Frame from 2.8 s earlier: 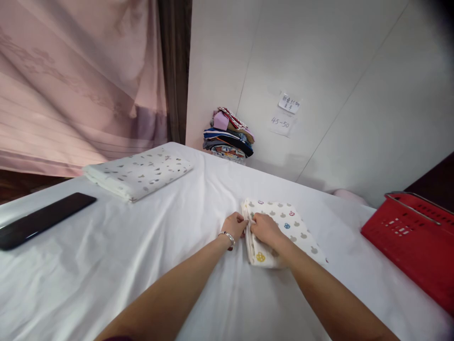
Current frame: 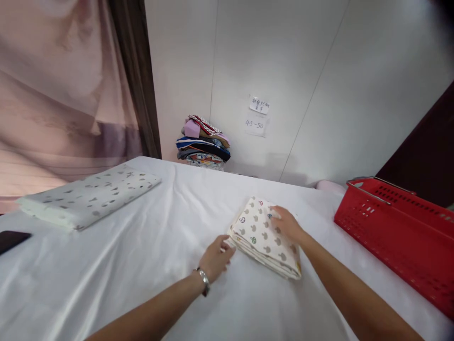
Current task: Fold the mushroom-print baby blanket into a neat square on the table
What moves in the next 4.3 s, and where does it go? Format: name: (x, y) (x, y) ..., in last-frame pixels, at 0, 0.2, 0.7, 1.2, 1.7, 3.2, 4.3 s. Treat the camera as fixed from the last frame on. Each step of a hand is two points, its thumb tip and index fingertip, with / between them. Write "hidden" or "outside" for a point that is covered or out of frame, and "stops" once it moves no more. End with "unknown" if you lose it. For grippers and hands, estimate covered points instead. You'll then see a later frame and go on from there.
mushroom-print baby blanket: (264, 235) (267, 230) (265, 233) (264, 234) (266, 232) (274, 234) (273, 236)
left hand: (236, 248)/(231, 239) (235, 229)/(235, 224) (239, 233)/(236, 229) (234, 233)/(234, 231) (234, 231)/(232, 220) (252, 244)/(243, 241) (257, 255)/(247, 262)
right hand: (274, 218)/(272, 207) (260, 240)/(258, 228) (280, 233)/(280, 222) (249, 209)/(252, 200) (277, 228)/(281, 219) (302, 242)/(302, 242) (296, 241)/(297, 230)

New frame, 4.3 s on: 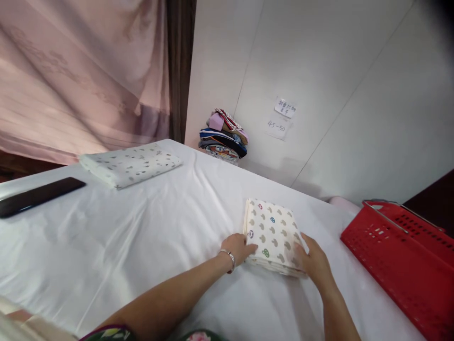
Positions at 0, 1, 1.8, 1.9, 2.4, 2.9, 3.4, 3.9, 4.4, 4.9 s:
left hand: (256, 246)/(246, 250) (248, 223)/(244, 229) (246, 205)/(252, 198) (247, 205)/(252, 198) (248, 201)/(253, 200) (247, 200)/(251, 198) (259, 208)/(262, 202) (258, 212)/(260, 204) (252, 219)/(247, 203) (246, 219)/(242, 204)
right hand: (295, 244)/(299, 235) (252, 228)/(253, 219) (242, 254)/(245, 231) (242, 254)/(245, 230) (239, 264)/(239, 236) (241, 261)/(238, 237) (240, 258)/(240, 235) (270, 241)/(268, 226) (287, 232)/(289, 226) (285, 236)/(295, 229)

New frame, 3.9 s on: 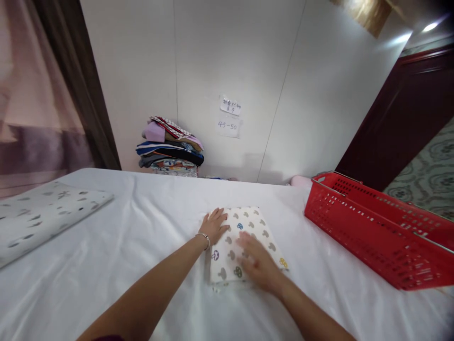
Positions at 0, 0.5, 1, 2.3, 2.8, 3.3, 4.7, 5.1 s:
left hand: (227, 226)/(228, 215) (221, 238)/(213, 220) (214, 241)/(207, 224) (227, 270)/(237, 268) (242, 269)/(243, 276) (241, 272)/(244, 273) (239, 274)/(241, 278) (239, 274)/(241, 273)
right hand: (242, 260)/(237, 242) (260, 236)/(262, 227) (259, 240)/(267, 228) (264, 267)/(258, 268) (265, 268)/(260, 271) (258, 274)/(251, 270) (258, 273)/(251, 274) (259, 271)/(251, 269)

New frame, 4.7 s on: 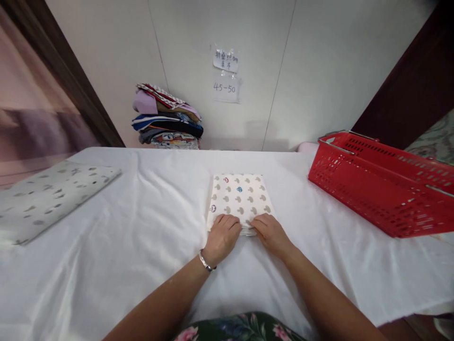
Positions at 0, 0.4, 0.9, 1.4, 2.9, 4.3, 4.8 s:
right hand: (256, 227)/(250, 228) (257, 226)/(250, 225) (257, 228)/(249, 229) (257, 226)/(251, 224) (269, 230)/(253, 225) (265, 230)/(256, 230) (268, 233)/(257, 232)

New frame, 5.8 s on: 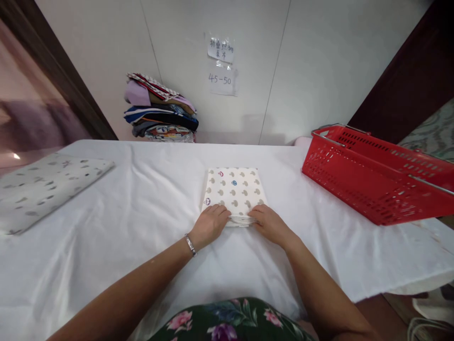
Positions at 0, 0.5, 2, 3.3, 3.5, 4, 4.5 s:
left hand: (229, 218)/(230, 217) (226, 221)/(229, 222) (218, 211)/(221, 198) (216, 209)/(219, 193) (215, 209)/(219, 193) (216, 209)/(219, 192) (225, 210)/(229, 198)
right hand: (257, 222)/(247, 219) (257, 219)/(251, 220) (246, 204)/(250, 191) unknown

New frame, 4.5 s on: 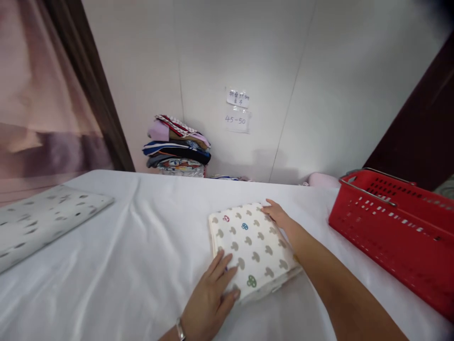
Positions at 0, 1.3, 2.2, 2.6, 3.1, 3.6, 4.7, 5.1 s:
mushroom-print baby blanket: (250, 246) (248, 246) (217, 271) (215, 272) (212, 272) (216, 267) (219, 259) (219, 259)
right hand: (261, 208)/(266, 199) (257, 300)/(239, 279) (267, 311)/(243, 296) outside/(225, 322) (247, 340)/(227, 320) outside/(227, 324) (265, 243)/(263, 239) (263, 245)/(268, 256)

